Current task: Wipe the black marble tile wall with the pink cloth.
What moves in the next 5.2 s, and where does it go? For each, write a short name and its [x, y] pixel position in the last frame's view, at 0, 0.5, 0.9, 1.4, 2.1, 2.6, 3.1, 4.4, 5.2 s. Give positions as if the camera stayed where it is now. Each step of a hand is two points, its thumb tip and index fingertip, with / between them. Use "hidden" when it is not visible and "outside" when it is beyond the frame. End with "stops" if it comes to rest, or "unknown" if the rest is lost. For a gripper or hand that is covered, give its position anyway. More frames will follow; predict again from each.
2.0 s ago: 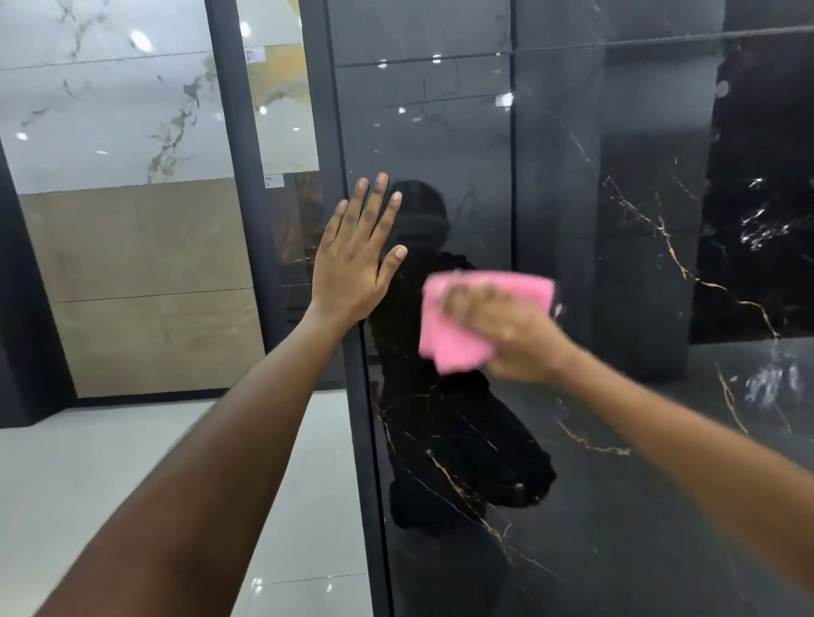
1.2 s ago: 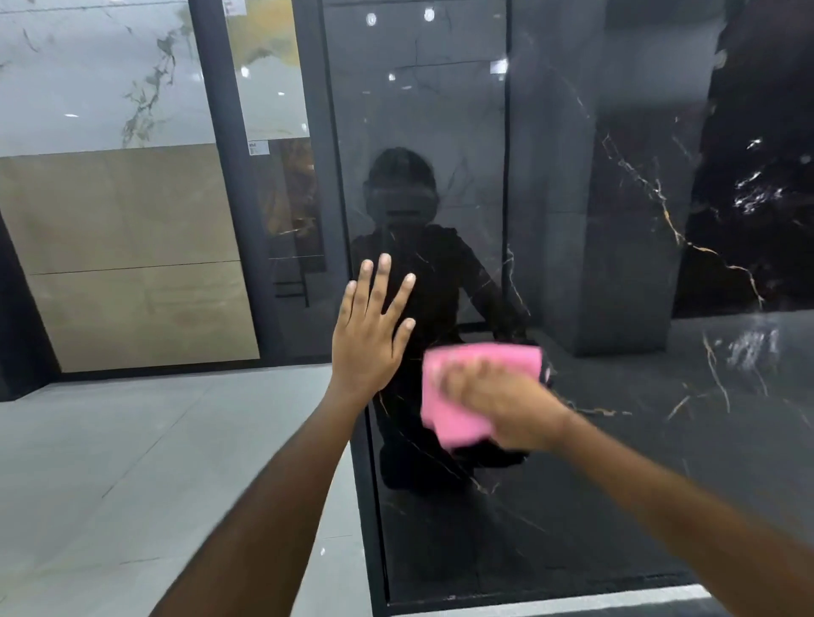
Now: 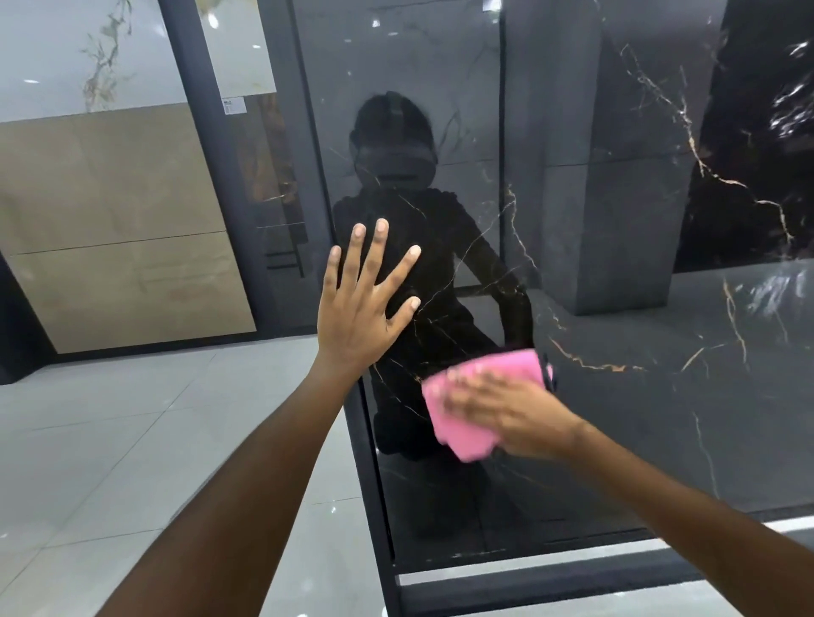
pink cloth: [483, 399] [483, 415] [505, 516] [452, 513] [489, 526] [511, 543] [535, 459] [533, 225] outside
left hand: [412, 290]/[408, 240] [413, 379]/[413, 337] [417, 395]/[406, 359] [416, 398]/[407, 359] [424, 399]/[405, 361] [457, 413]/[445, 377] [460, 415]/[450, 382] [418, 249]/[401, 196] [400, 56]/outside
right hand: [493, 415]/[444, 391] [509, 414]/[461, 394] [500, 511]/[469, 471] [462, 516]/[421, 494] [508, 531]/[478, 497] [503, 525]/[556, 532] [526, 474]/[559, 428] [512, 248]/[512, 195] outside

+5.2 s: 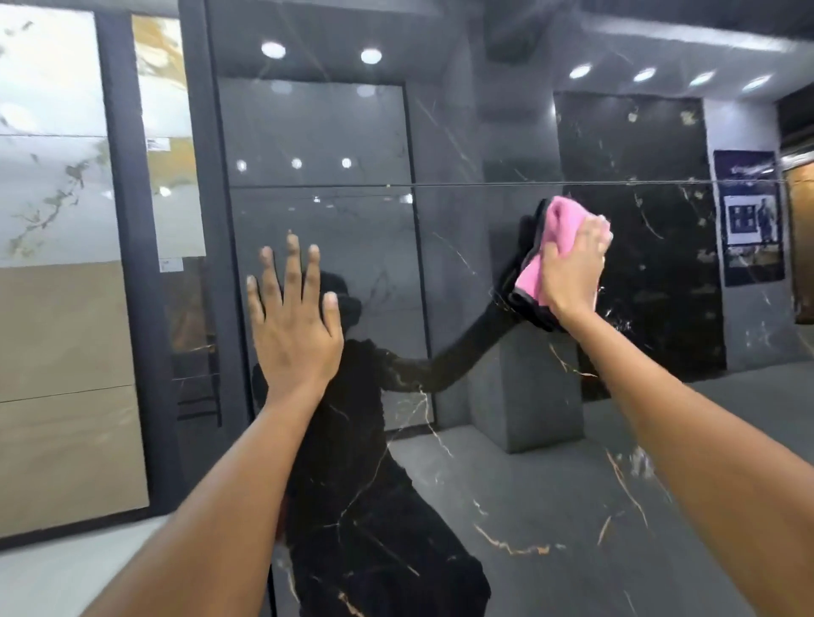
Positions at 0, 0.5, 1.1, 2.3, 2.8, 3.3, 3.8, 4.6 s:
pink cloth: [557, 254] [536, 214] [479, 296] [639, 198] [612, 240] [586, 295] [581, 368] [584, 425]
left hand: [325, 295]/[300, 245] [325, 294]/[295, 246] [325, 293]/[298, 246] [485, 282]/[465, 242] [483, 357]/[467, 316] [478, 358]/[465, 317] [478, 356]/[466, 315] [479, 481]/[464, 439]
right hand: [548, 254]/[578, 227] [500, 204]/[536, 178] [467, 324]/[466, 263] [607, 213]/[613, 163] [597, 257]/[592, 206] [582, 305]/[571, 260] [575, 391]/[554, 351] [573, 447]/[561, 402]

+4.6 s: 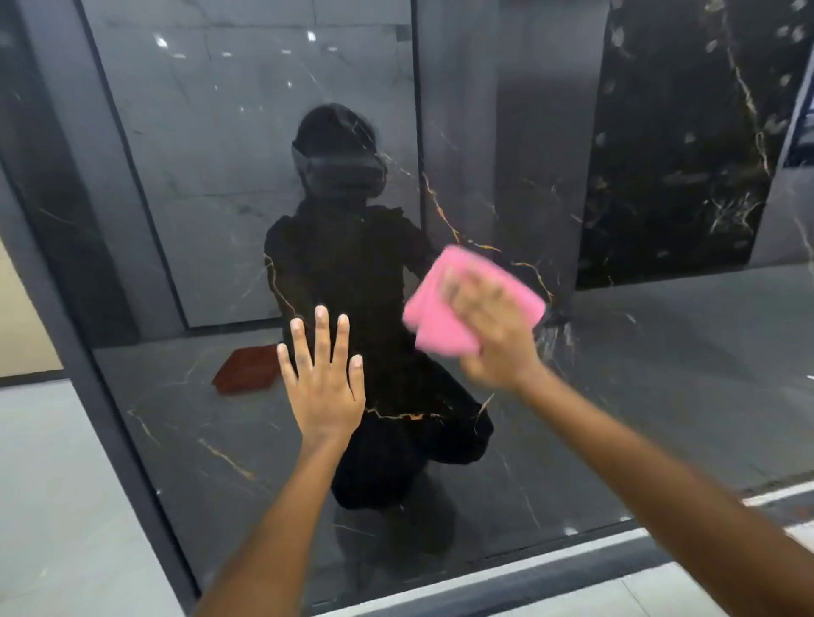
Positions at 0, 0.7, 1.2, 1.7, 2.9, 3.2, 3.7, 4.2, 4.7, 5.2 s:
pink cloth: [472, 303] [470, 440] [492, 448] [457, 504] [561, 430] [471, 512] [545, 518] [567, 479] [573, 419] [569, 304]
left hand: [351, 352]/[332, 310] [351, 355]/[333, 314] [351, 351]/[330, 309] [384, 433]/[362, 396] [404, 463]/[376, 432] [405, 463]/[378, 435] [406, 466]/[381, 442] [407, 466]/[384, 441] [409, 423]/[388, 389] [380, 253]/[351, 202]
right hand: [459, 325]/[448, 276] [480, 443]/[432, 419] [479, 468]/[471, 423] [458, 515]/[428, 488] [554, 443]/[595, 418] [463, 522]/[500, 504] [528, 505]/[565, 515] [552, 485]/[601, 476] [544, 422]/[570, 384] [546, 323]/[581, 270]

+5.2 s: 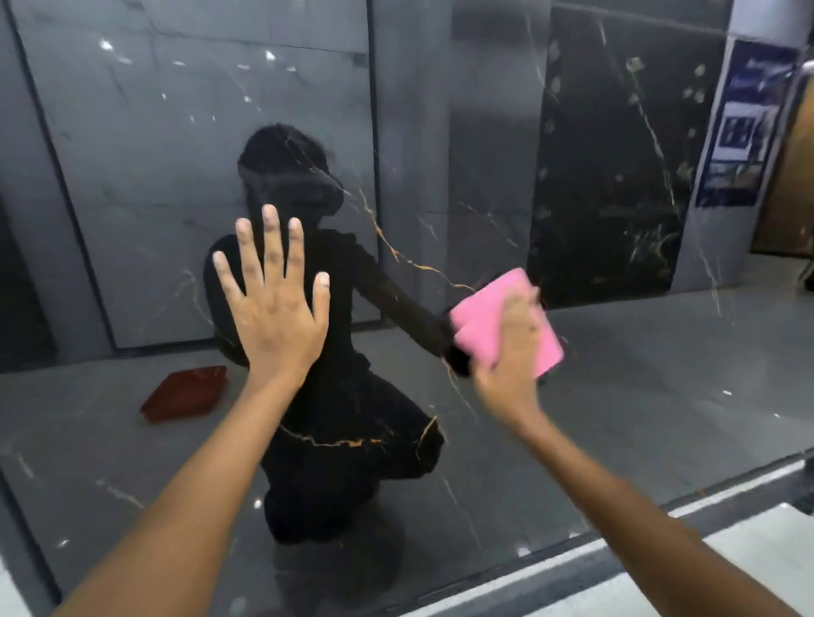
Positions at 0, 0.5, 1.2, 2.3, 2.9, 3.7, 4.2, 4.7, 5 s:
pink cloth: [506, 326] [491, 235] [522, 115] [541, 71] [436, 172] [581, 82] [504, 182] [489, 322] [564, 168]
left hand: [316, 272]/[284, 217] [314, 273]/[282, 218] [267, 121]/[230, 49] [272, 127]/[232, 64] [277, 123]/[232, 63] [367, 151]/[324, 93] [361, 148]/[323, 96] [361, 157]/[328, 97] [368, 157]/[331, 98]
right hand: [485, 345]/[517, 293] [456, 281]/[461, 215] [500, 124]/[518, 59] [486, 87]/[545, 22] [427, 231]/[423, 146] [574, 80]/[603, 16] [498, 208]/[478, 154] [497, 309]/[466, 278] [546, 189]/[566, 125]

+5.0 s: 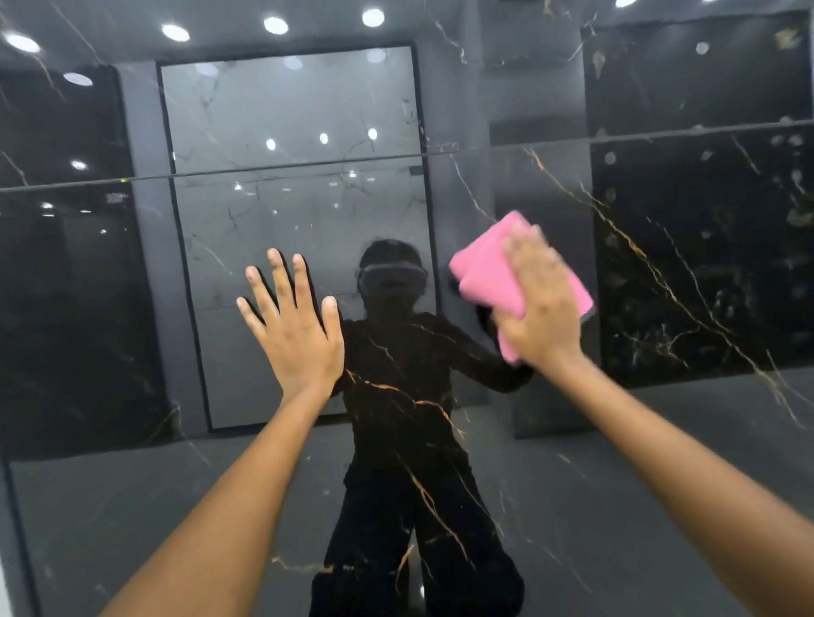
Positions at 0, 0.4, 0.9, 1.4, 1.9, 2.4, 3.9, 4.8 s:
pink cloth: [520, 280] [530, 331] [511, 483] [475, 556] [493, 591] outside outside outside
left hand: [323, 294]/[290, 253] [346, 460]/[319, 419] [348, 462]/[322, 423] [356, 463]/[324, 424] [358, 467]/[325, 427] [399, 558]/[373, 521] [447, 607]/[443, 568] [447, 608]/[443, 573]
right hand: [505, 301]/[515, 242] [529, 348]/[518, 291] [514, 471]/[481, 428] [485, 563]/[434, 557] [511, 566]/[460, 565] outside outside outside

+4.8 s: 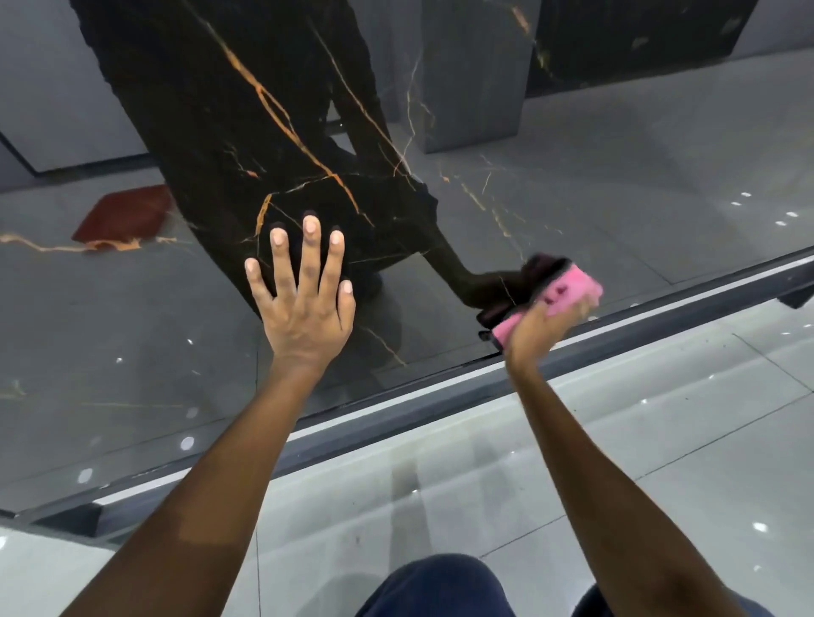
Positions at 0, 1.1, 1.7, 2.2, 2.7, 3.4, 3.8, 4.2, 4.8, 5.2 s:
pink cloth: [547, 305] outside outside outside hidden hidden outside hidden outside outside
left hand: [341, 277]/[326, 234] outside outside unknown
right hand: [535, 306]/[576, 302] outside outside outside unknown

